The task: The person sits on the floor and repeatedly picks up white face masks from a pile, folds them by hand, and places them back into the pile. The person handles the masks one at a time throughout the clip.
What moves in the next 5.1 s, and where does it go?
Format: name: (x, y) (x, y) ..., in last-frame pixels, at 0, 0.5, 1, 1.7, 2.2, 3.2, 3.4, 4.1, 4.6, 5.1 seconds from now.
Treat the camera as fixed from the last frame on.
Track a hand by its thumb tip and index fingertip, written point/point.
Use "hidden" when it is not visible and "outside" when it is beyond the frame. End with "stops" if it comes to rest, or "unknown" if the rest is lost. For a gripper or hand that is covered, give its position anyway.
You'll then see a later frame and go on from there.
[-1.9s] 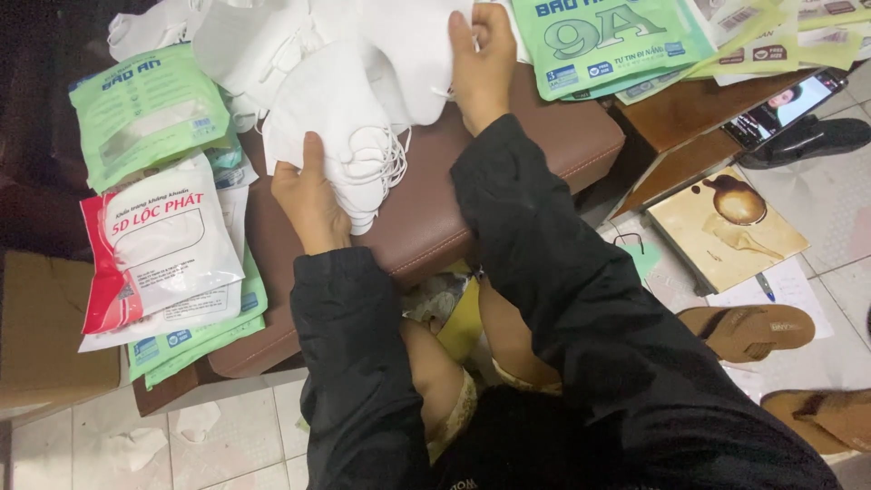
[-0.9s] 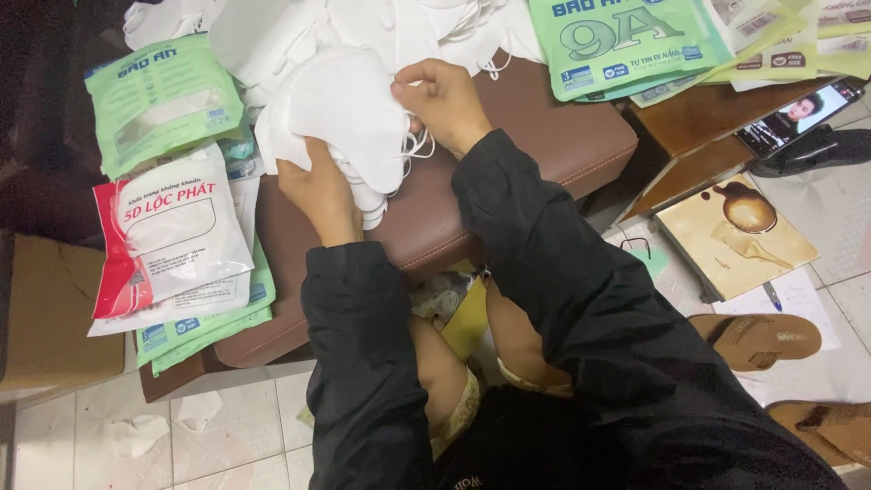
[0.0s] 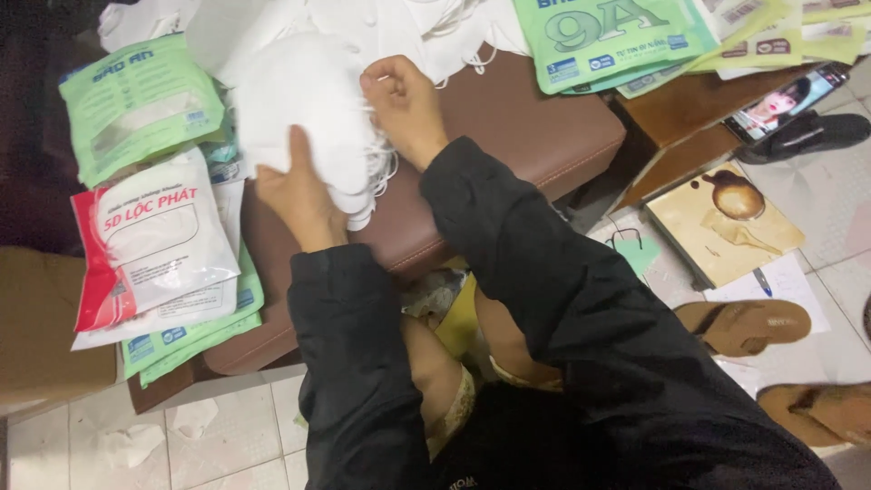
stack of white face masks: (310, 133) (246, 118) (256, 125) (322, 129) (327, 129) (308, 131) (305, 133) (306, 131) (323, 133) (330, 129)
white face mask: hidden hidden (408, 61) (420, 57) (332, 72) hidden hidden hidden hidden hidden
white face mask: hidden hidden hidden hidden hidden (403, 65) (394, 68) (402, 71) (317, 104) hidden
left hand: (296, 129)/(284, 132) (223, 137)/(212, 132) (248, 148)/(217, 138) (303, 139)/(280, 144) (315, 129)/(294, 108) (289, 142)/(276, 127) (292, 143)/(280, 127) (289, 143)/(280, 128) (309, 134)/(297, 119) (312, 145)/(314, 120)
right hand: (364, 79)/(368, 84) (296, 148)/(333, 81) (425, 68)/(447, 12) (492, 4)/outside (371, 70)/(379, 74) (410, 77)/(443, 7) (429, 47)/(427, 44) (423, 38)/(427, 36) (369, 69)/(366, 69) (440, 69)/(455, 53)

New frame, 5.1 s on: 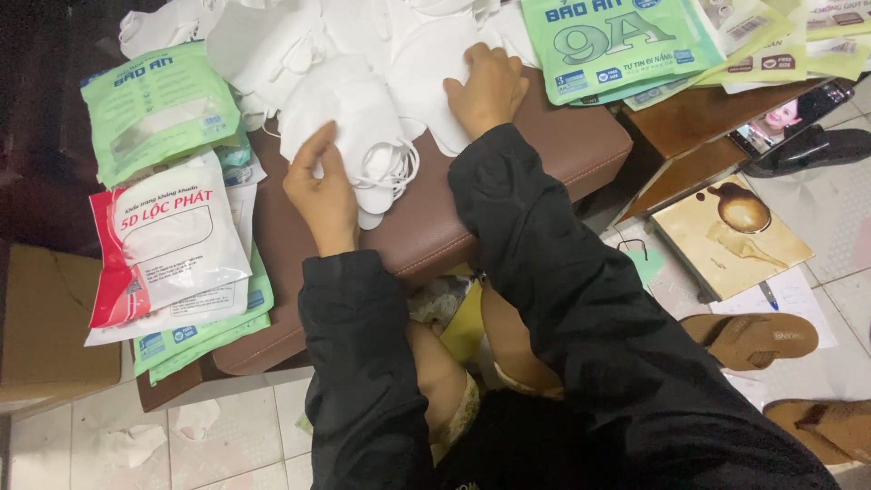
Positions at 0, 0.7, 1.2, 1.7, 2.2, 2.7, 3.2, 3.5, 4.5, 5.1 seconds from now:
stack of white face masks: (344, 136) (341, 151) (336, 141) (332, 136) (342, 149) (336, 138) (333, 138) (336, 151) (338, 138) (276, 127)
white face mask: (433, 79) (374, 80) (341, 122) hidden hidden hidden hidden hidden hidden hidden
white face mask: hidden hidden hidden (417, 60) (355, 104) (342, 118) hidden hidden hidden hidden
white face mask: hidden hidden hidden hidden hidden (430, 83) (430, 58) (371, 96) (341, 124) hidden
white face mask: hidden hidden hidden hidden hidden hidden hidden hidden (422, 61) (261, 110)
left hand: (327, 151)/(329, 126) (308, 122)/(328, 126) (310, 135)/(313, 129) (301, 138)/(306, 131) (324, 128)/(318, 119) (316, 137)/(306, 128) (313, 137)/(303, 127) (317, 134)/(309, 125) (316, 136)/(308, 128) (248, 156)/(234, 146)
right hand: (452, 80)/(467, 64) (404, 62)/(406, 56) (445, 40)/(462, 27) (457, 32)/(458, 36) (385, 85)/(389, 87) (452, 84)/(483, 36) (469, 25)/(466, 23) (409, 62)/(408, 57) (465, 26)/(469, 21) (354, 114)/(382, 76)

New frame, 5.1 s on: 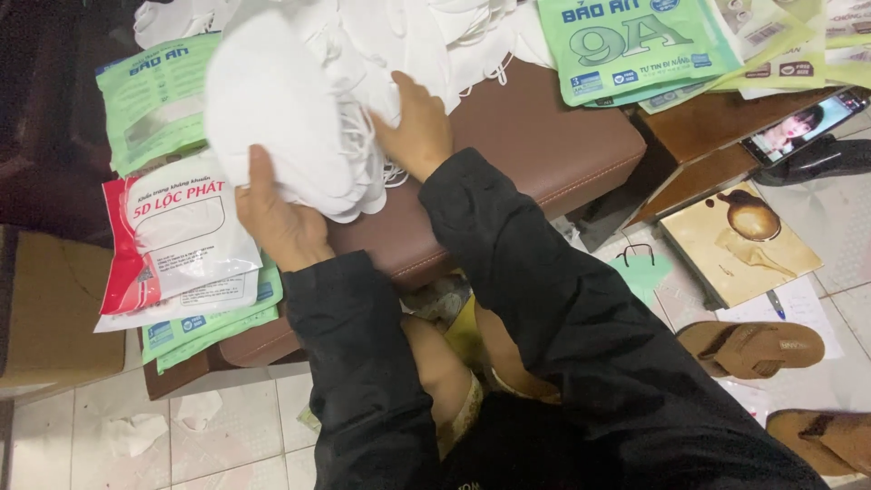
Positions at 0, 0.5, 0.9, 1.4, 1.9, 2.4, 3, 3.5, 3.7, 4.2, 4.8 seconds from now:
stack of white face masks: (288, 120) (292, 117) (331, 127) (349, 136) (362, 144) (350, 130) (336, 133) (340, 131) (341, 133) (351, 137) (349, 134)
white face mask: hidden hidden (434, 52) (423, 52) (366, 101) (344, 113) hidden hidden hidden hidden hidden
white face mask: hidden hidden hidden hidden hidden hidden (436, 74) (439, 72) (436, 59) (350, 117) hidden
left hand: (261, 147)/(247, 137) (258, 140)/(252, 132) (307, 139)/(292, 132) (324, 136)/(299, 144) (341, 125)/(315, 112) (337, 140)/(324, 122) (328, 140)/(313, 124) (332, 141)/(317, 126) (328, 137)/(317, 123) (342, 134)/(331, 118) (334, 140)/(329, 122)
right hand: (366, 109)/(395, 72) (362, 119)/(358, 80) (455, 79)/(468, 38) (480, 26)/(468, 24) (385, 88)/(392, 78) (391, 76)/(387, 65) (469, 81)/(468, 66) (486, 55)/(474, 36) (483, 33)/(478, 13) (400, 81)/(395, 65) (478, 33)/(476, 35)

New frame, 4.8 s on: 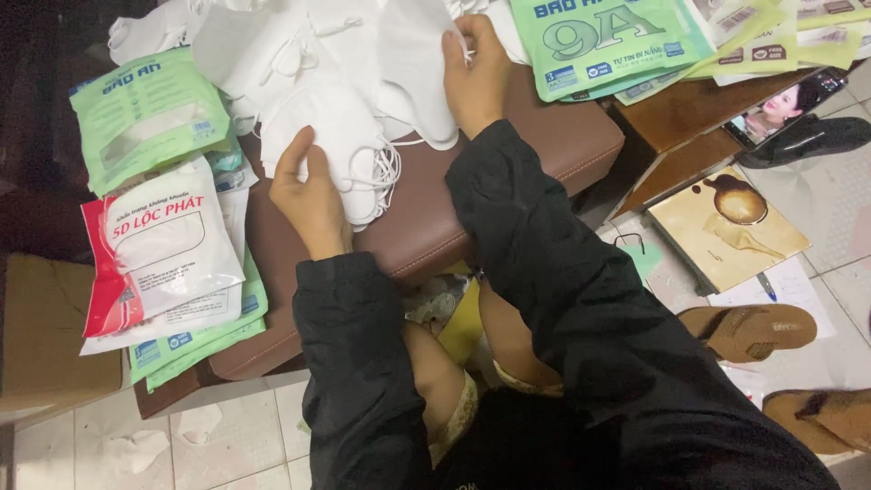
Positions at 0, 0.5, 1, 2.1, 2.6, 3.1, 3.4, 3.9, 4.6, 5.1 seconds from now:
stack of white face masks: (328, 143) (328, 145) (329, 143) (328, 137) (321, 145) (315, 139) (314, 139) (299, 136) (300, 135) (314, 137)
white face mask: (415, 68) (322, 128) (323, 132) hidden hidden hidden hidden hidden hidden hidden
white face mask: hidden hidden (413, 80) (321, 113) hidden hidden hidden hidden hidden hidden
white face mask: hidden hidden hidden (413, 83) (377, 65) (374, 59) (371, 63) (292, 116) hidden hidden
white face mask: hidden hidden hidden hidden hidden hidden hidden hidden (403, 64) (359, 140)
left hand: (313, 150)/(307, 131) (302, 141)/(302, 131) (305, 140)/(310, 138) (309, 140)/(302, 133) (304, 141)/(295, 133) (295, 147)/(291, 142) (296, 146)/(292, 142) (287, 146)/(273, 137) (292, 145)/(280, 139) (317, 142)/(303, 124)
right hand: (451, 34)/(450, 36) (366, 86)/(368, 93) (444, 59)/(445, 56) (441, 80)/(448, 62) (421, 48)/(432, 50) (423, 44)/(432, 49) (421, 47)/(429, 52) (404, 68)/(402, 70) (433, 32)/outside (365, 103)/(360, 84)

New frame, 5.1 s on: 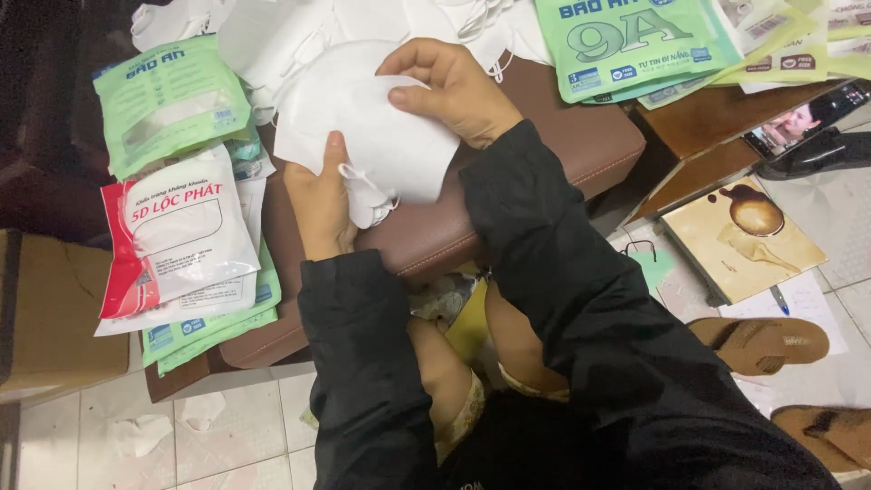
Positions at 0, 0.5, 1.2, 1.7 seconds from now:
stack of white face masks: (333, 129) (364, 162) (346, 144) (329, 135)
white face mask: (378, 133) (395, 151) (364, 126) hidden
left hand: (336, 134)/(323, 115) (340, 123)/(335, 99) (331, 152)/(339, 126) (293, 126)/(304, 120)
right hand: (388, 97)/(383, 77) (390, 95)/(392, 90) (442, 71)/(474, 28) (461, 16)/outside

